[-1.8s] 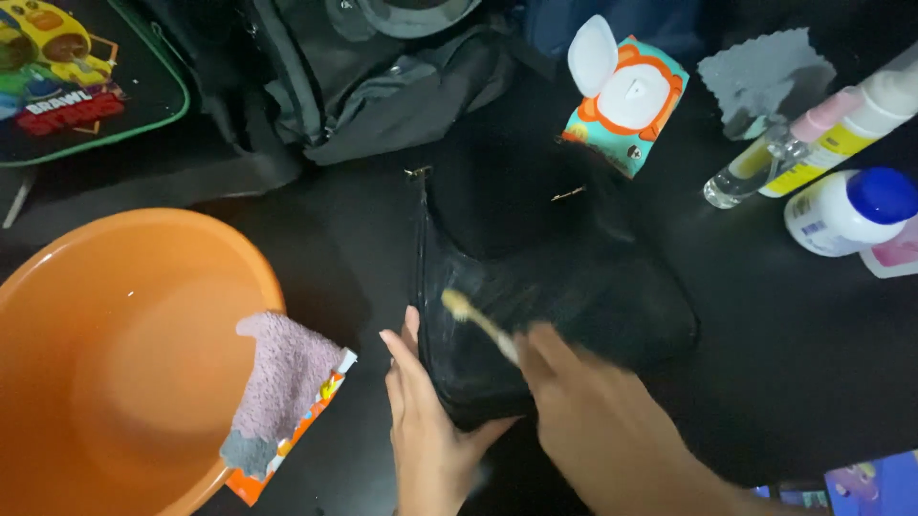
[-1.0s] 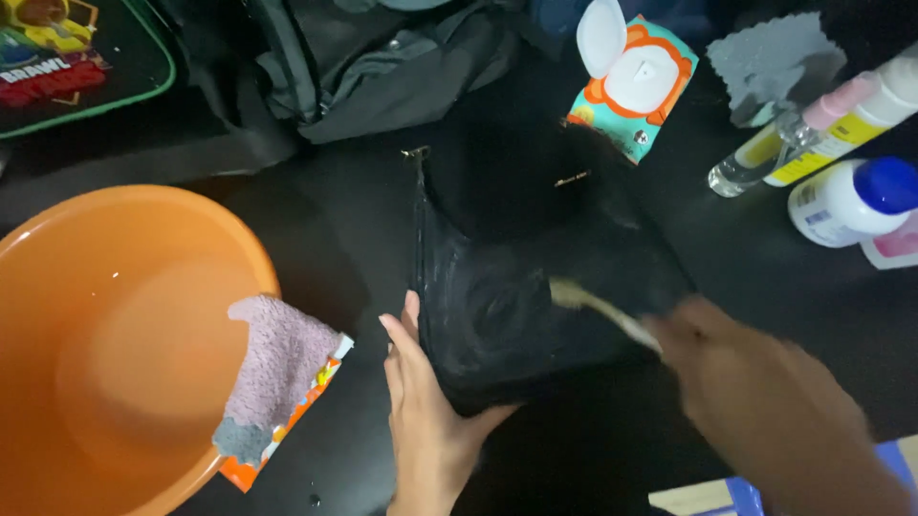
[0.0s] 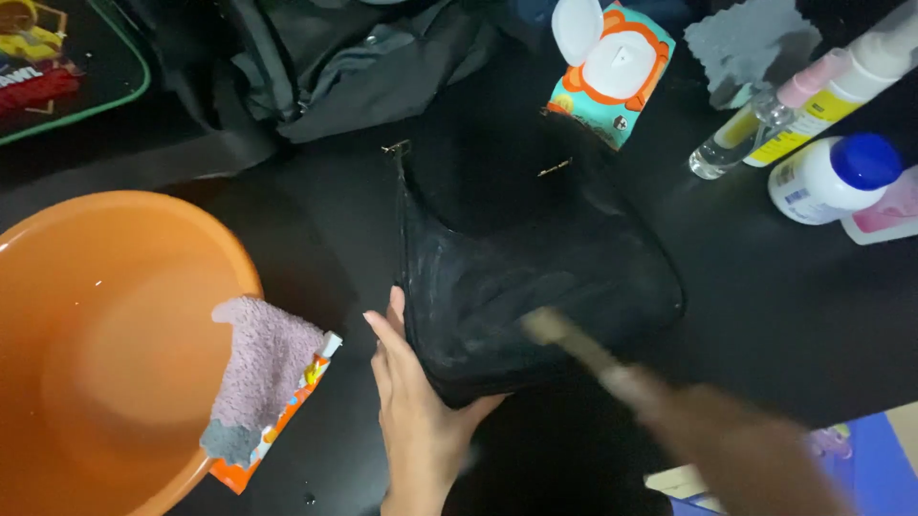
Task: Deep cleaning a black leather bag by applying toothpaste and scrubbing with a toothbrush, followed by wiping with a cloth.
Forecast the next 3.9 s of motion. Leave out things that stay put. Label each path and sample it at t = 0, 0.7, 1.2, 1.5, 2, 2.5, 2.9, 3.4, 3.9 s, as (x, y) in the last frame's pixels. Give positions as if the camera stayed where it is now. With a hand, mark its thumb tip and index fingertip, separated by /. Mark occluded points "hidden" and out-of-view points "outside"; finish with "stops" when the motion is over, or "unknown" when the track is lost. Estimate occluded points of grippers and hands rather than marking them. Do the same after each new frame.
bamboo toothbrush with white handle: (595, 358) (692, 312) (715, 323) (647, 187) (692, 246) (680, 252) (625, 187) (642, 267) (508, 292)
right hand: (645, 475)/(622, 378) (756, 375)/(730, 324) (792, 373)/(745, 330) (720, 220)/(683, 176) (786, 293)/(735, 242) (771, 308)/(720, 254) (703, 220)/(676, 199) (697, 346)/(699, 317) (573, 348)/(573, 346)

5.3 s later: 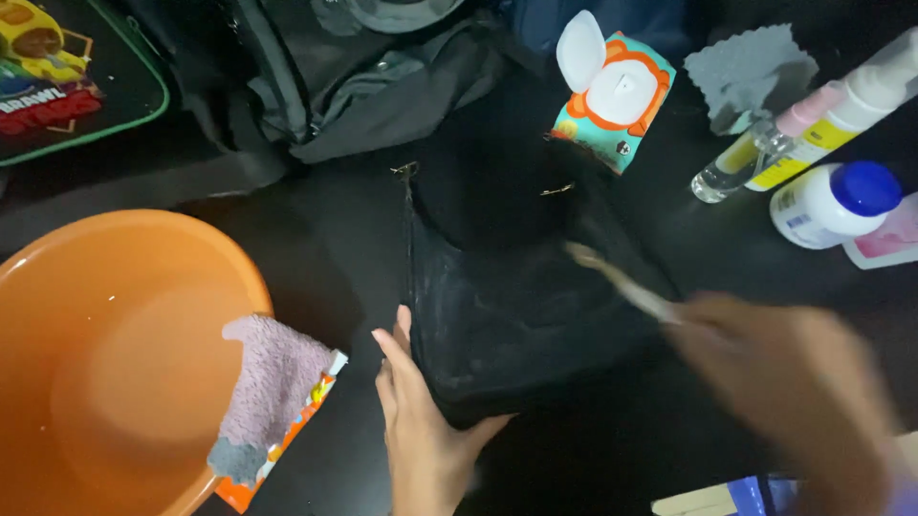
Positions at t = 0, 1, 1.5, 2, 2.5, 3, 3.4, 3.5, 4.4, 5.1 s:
bamboo toothbrush with white handle: (627, 288) (625, 333) (739, 357) (627, 284) (658, 330) (607, 261) (607, 306) (613, 335) (577, 325) (496, 319)
right hand: (688, 346)/(693, 355) (713, 385)/(703, 382) (805, 414)/(796, 421) (706, 343)/(698, 335) (712, 375)/(709, 371) (656, 332)/(663, 348) (635, 346)/(650, 365) (636, 346)/(648, 368) (603, 377)/(602, 376) (526, 387)/(536, 381)

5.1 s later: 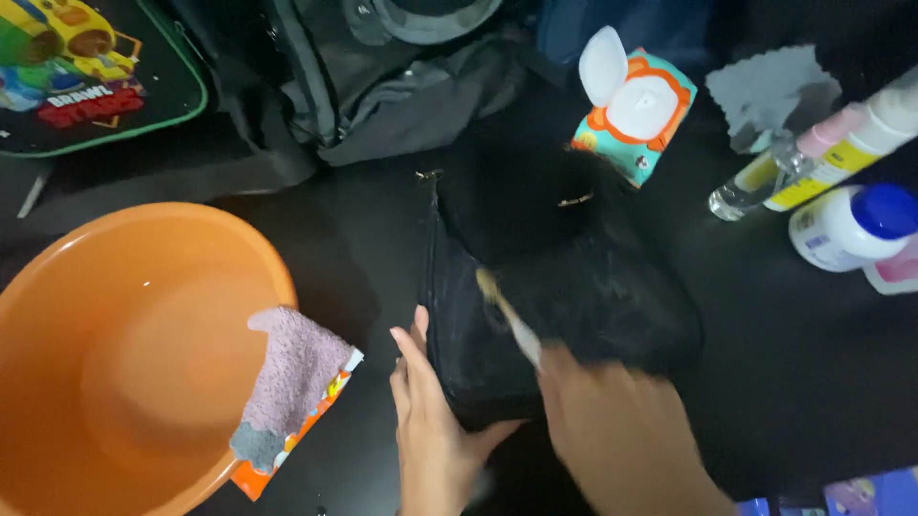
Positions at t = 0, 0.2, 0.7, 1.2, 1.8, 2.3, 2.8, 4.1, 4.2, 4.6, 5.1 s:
bamboo toothbrush with white handle: (514, 320) (510, 328) (483, 304) (475, 334) (450, 294) (470, 350) (466, 303) (473, 365) (532, 379) (555, 357) (545, 293)
left hand: (523, 408)/(392, 322) (523, 409)/(394, 322) (508, 408)/(394, 324) (493, 391)/(396, 326) (497, 383)/(400, 323) (492, 396)/(395, 325) (498, 395)/(394, 325) (515, 406)/(393, 324) (522, 413)/(393, 325) stops
right hand: (540, 387)/(550, 383) (540, 395)/(552, 400) (490, 381)/(506, 357) (468, 418)/(495, 390) (415, 383)/(465, 356) (473, 401)/(494, 381) (474, 381)/(497, 363) (527, 447)/(527, 411) (588, 451)/(590, 423) (589, 420)/(583, 396) (584, 369)/(580, 354)

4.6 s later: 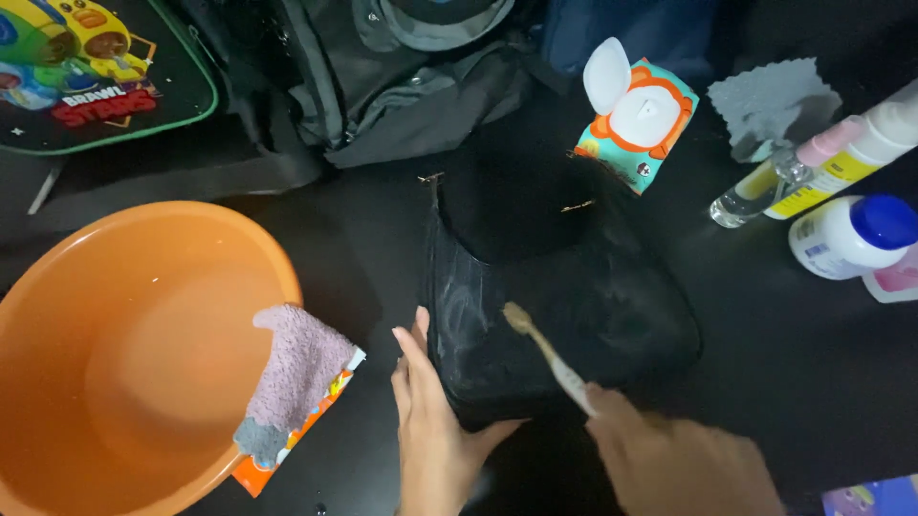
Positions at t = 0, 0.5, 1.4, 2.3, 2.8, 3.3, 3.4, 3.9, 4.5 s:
bamboo toothbrush with white handle: (551, 357) (542, 294) (550, 306) (610, 324) (587, 310) (615, 354) (661, 333) (559, 377) (515, 385)
right hand: (584, 420)/(578, 396) (580, 369)/(576, 354) (593, 377)/(585, 355) (646, 385)/(658, 390) (623, 380)/(624, 378) (674, 430)/(666, 405) (692, 416)/(690, 399) (639, 434)/(622, 408) (580, 438)/(569, 435)

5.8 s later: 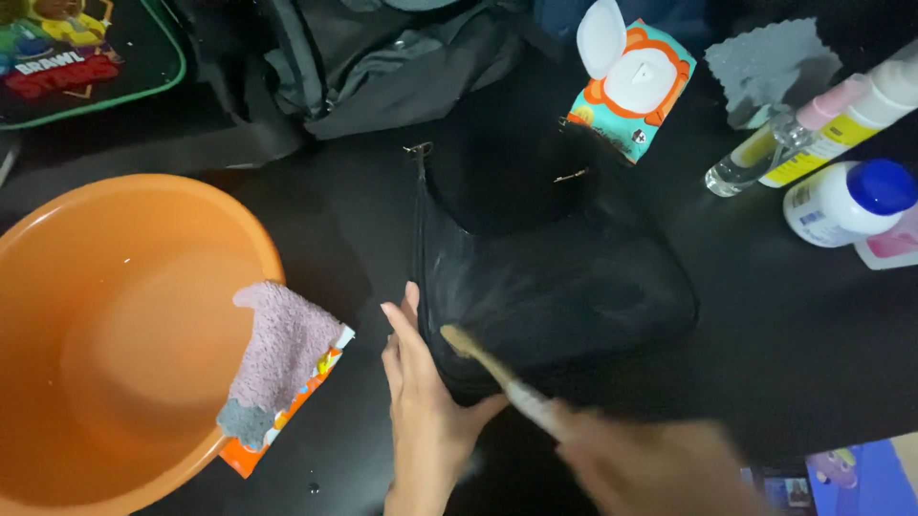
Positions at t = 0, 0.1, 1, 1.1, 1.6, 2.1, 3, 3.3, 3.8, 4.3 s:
bamboo toothbrush with white handle: (509, 383) (541, 390) (691, 330) (698, 298) (602, 328) (666, 344) (627, 375) (514, 379) (513, 389) (559, 417)
right hand: (599, 452)/(592, 423) (628, 459)/(606, 413) (758, 422)/(736, 377) (754, 375)/(730, 345) (711, 399)/(682, 366) (754, 421)/(717, 381) (700, 468)/(664, 410) (585, 443)/(562, 396) (582, 456)/(556, 405) (650, 489)/(618, 435)

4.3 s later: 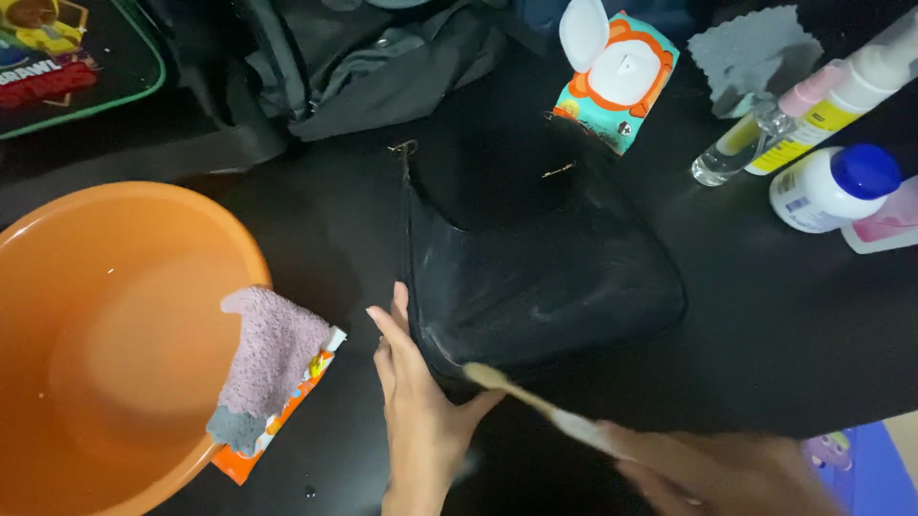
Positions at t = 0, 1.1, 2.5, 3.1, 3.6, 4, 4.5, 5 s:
bamboo toothbrush with white handle: (552, 411) (730, 335) (666, 329) (679, 339) (695, 328) (536, 364) (506, 382) (553, 270)
right hand: (644, 480)/(610, 427) (802, 411)/(777, 369) (765, 394)/(743, 352) (766, 426)/(741, 385) (746, 413)/(722, 347) (595, 432)/(567, 375) (577, 441)/(545, 383) (611, 318)/(590, 291)

